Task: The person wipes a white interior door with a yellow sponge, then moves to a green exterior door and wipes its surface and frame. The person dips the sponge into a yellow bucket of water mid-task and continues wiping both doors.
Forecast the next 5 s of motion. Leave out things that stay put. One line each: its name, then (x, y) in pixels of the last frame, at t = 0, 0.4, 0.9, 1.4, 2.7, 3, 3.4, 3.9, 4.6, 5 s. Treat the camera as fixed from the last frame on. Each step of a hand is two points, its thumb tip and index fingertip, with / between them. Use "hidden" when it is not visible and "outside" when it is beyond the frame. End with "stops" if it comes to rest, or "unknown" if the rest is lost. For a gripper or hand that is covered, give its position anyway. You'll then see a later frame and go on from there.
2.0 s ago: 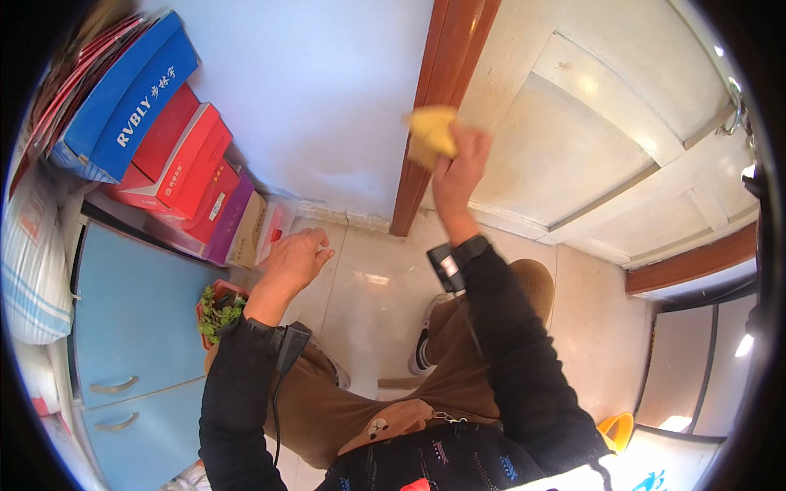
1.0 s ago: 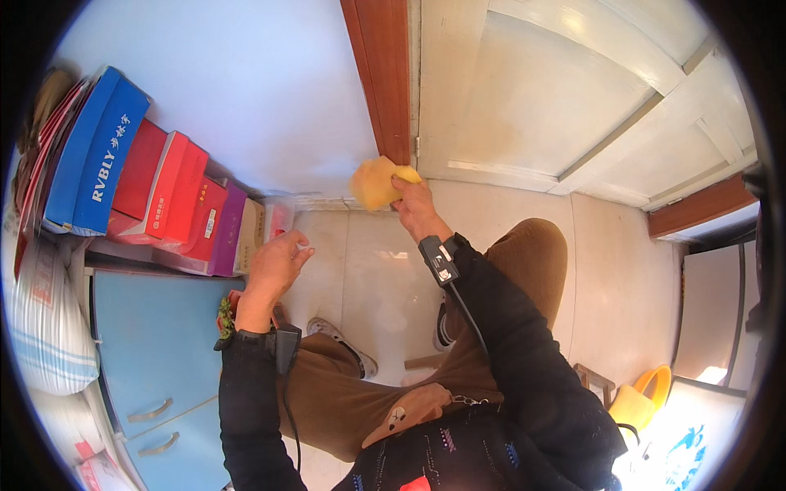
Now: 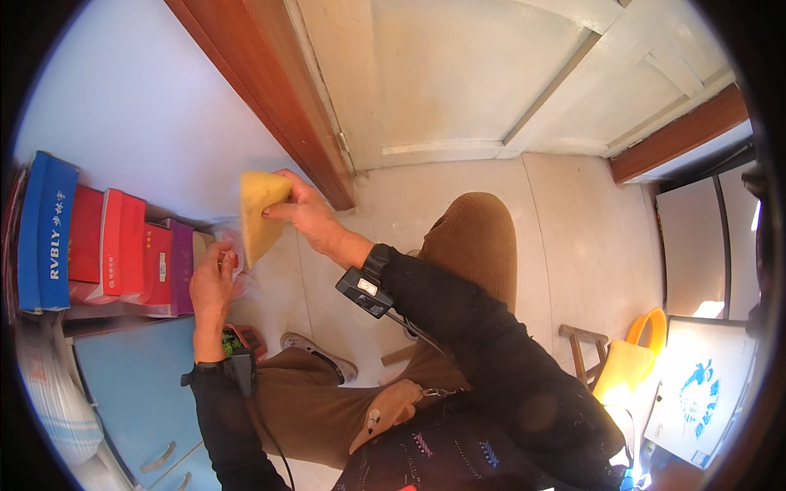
yellow sponge: (260, 214) (255, 221) (253, 225) (250, 239) (241, 171) (268, 197) (304, 255) (294, 280) (339, 295) (293, 382)
left hand: (229, 254)/(228, 244) (232, 253)/(228, 245) (233, 244)/(233, 240) (245, 247)/(232, 251) (258, 275)/(252, 274) (247, 299)/(243, 304) (297, 319)/(296, 318) (297, 311)/(297, 313) (316, 326)/(315, 334) (261, 386)/(270, 396)
right hand: (266, 212)/(263, 188) (261, 223)/(257, 195) (259, 228)/(255, 199) (271, 216)/(262, 217) (240, 163)/(239, 149) (260, 194)/(252, 183) (314, 260)/(293, 240) (307, 273)/(282, 256) (356, 295)/(332, 279) (279, 382)/(280, 370)

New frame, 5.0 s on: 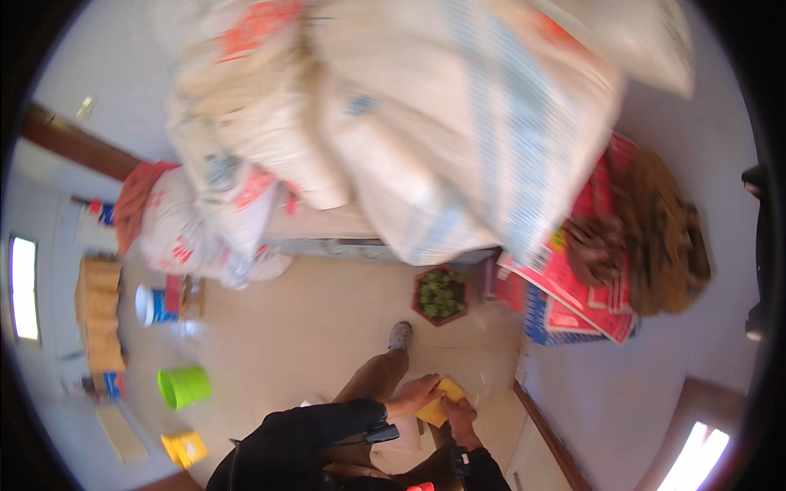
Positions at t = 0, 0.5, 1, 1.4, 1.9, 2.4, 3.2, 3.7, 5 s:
yellow sponge: (441, 403) (385, 347) (285, 411) outside (259, 461) (258, 458) (257, 471) outside outside
left hand: (444, 393)/(434, 387) (367, 343)/(364, 340) (280, 413)/(284, 412) (318, 478)/(325, 482) (251, 461)/(263, 468) (251, 460)/(266, 465) (255, 474)/(269, 481) outside outside
right hand: (443, 398)/(446, 390) (384, 340)/(387, 332) (333, 333)/(342, 337) (361, 304)/(369, 307) (213, 324)/(221, 326) (190, 295)/(198, 292) (168, 392)/(171, 389) (171, 422)/(172, 418) outside

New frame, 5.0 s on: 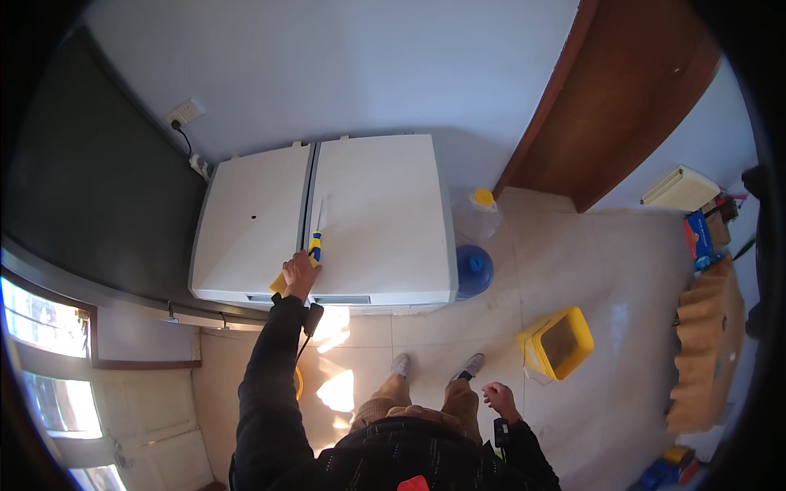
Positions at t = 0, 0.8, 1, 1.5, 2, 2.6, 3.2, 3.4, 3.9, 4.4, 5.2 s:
yellow sponge: (282, 280) (495, 330) (512, 306) (494, 234) (524, 198) (529, 208) (526, 206) (525, 200) (541, 93) (545, 82) (545, 84)
yellow and blue screwdriver: (316, 241) (526, 275) (545, 250) (567, 208) (555, 120) (542, 108) (540, 105) (534, 103) (527, 101) (531, 137) hidden
brown wooden door: (610, 104) (610, 104) (610, 104) (610, 104) (610, 104) (610, 104) (607, 57) (606, 50) (612, 37) (619, 16) (619, 16)
left hand: (318, 264)/(306, 258) (510, 298)/(501, 296) (533, 280)/(520, 273) (507, 211)/(496, 207) (523, 178)/(512, 178) (521, 185)/(510, 189) (518, 183)/(506, 190) (518, 177)/(507, 184) (552, 89)/(542, 82) (556, 76)/(550, 69) (557, 75)/(551, 69)
right hand: (484, 389)/(483, 390) (530, 288)/(516, 290) (542, 260)/(528, 261) (563, 216)/(561, 216) (551, 129)/(553, 123) (539, 110)/(537, 107) (535, 107)/(536, 102) (534, 110)/(534, 108) (527, 107)/(528, 109) (531, 143)/(534, 145) (517, 118)/(517, 121)

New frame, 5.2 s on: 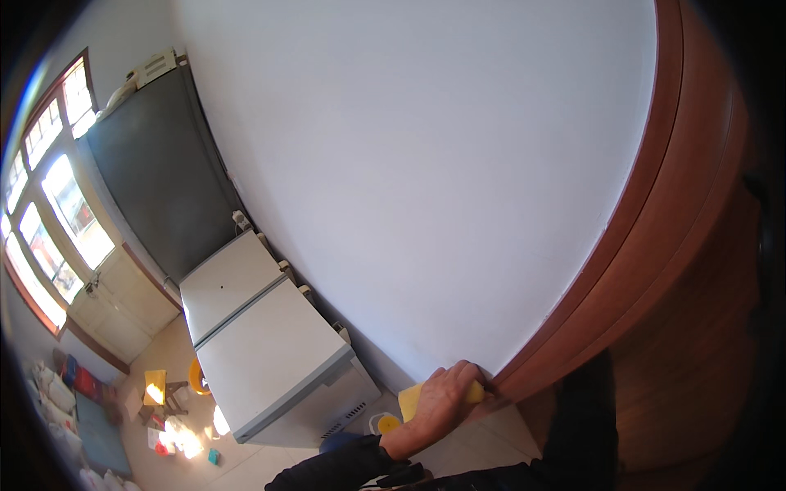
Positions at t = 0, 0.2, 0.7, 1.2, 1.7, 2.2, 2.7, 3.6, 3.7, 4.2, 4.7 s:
yellow sponge: (432, 398) (436, 395) (363, 436) (283, 476) outside outside outside outside outside outside outside
white cigarette: hidden hidden hidden hidden hidden (255, 457) (213, 454) (163, 444) hidden hidden hidden
left hand: (489, 395)/(480, 382) (493, 393)/(483, 379) (392, 432)/(380, 417) (289, 465)/(284, 463) (229, 473)/(232, 475) outside outside outside outside outside outside
right hand: (511, 378)/(510, 381) (510, 376)/(508, 380) (518, 403)/(515, 408) (459, 441)/(459, 441) (371, 447)/(375, 448) (255, 456)/(258, 457) (271, 436)/(275, 437) (168, 456)/(174, 456) (156, 458)/(162, 459) (154, 445)/(156, 444) (123, 441)/(126, 443)

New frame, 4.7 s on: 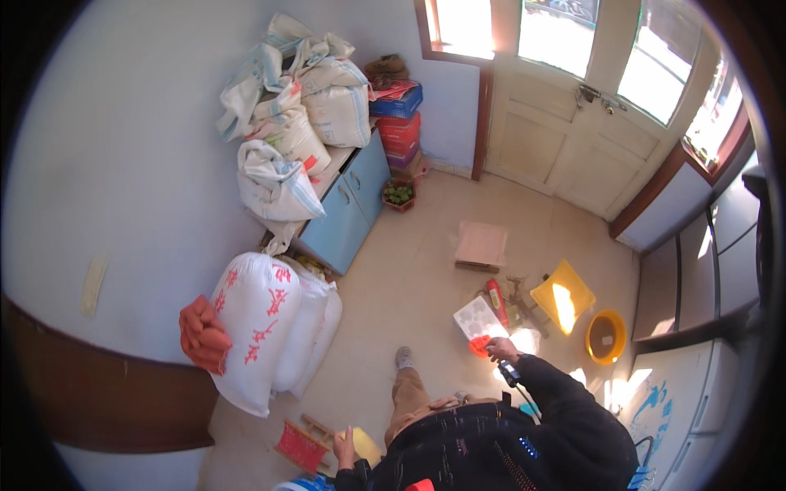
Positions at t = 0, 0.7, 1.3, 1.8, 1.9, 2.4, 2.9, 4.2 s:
yellow sponge: (362, 447) (377, 247) (461, 167) (480, 146) (479, 140) (506, 136) (560, 175) (578, 186)
left hand: (349, 426)/(345, 433) (381, 224)/(377, 227) (460, 145)/(461, 157) (465, 114)/(465, 121) (460, 109)/(457, 116) (479, 120)/(473, 124) (507, 157)/(507, 161) (504, 248)/(500, 249)
right hand: (487, 349)/(486, 350) (470, 281)/(468, 283) (460, 154)/(464, 160) (480, 142)/(483, 148) (480, 136)/(483, 142) (510, 135)/(509, 138) (563, 171)/(560, 176) (583, 187)/(581, 190)

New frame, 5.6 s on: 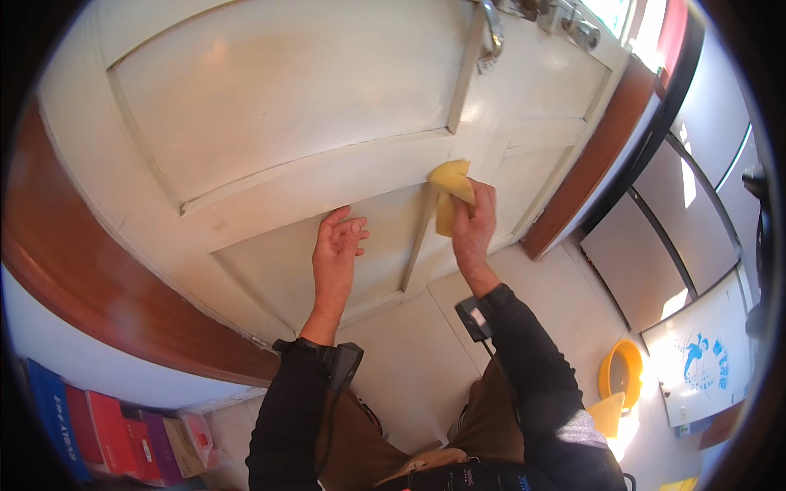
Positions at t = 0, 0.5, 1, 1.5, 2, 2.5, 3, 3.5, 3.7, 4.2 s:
yellow sponge: (450, 193) (314, 149) (246, 182) (310, 156) (263, 73) (360, 19) (284, 16) (300, 22) (315, 25) (303, 17)
left hand: (355, 224)/(350, 212) (337, 220)/(338, 210) (348, 226)/(348, 208) (340, 230)/(334, 209) (340, 232)/(338, 211) (345, 237)/(339, 208) (345, 236)/(337, 207) (349, 239)/(337, 207) (354, 242)/(341, 208) (355, 246)/(340, 209)
right hand: (461, 187)/(466, 170) (322, 175)/(296, 156) (260, 216)/(238, 194) (305, 179)/(290, 164) (276, 84)/(260, 59) (371, 38)/(371, 7) (310, 30)/(305, 5) (321, 37)/(315, 17) (312, 42)/(303, 12) (289, 36)/(278, 8)

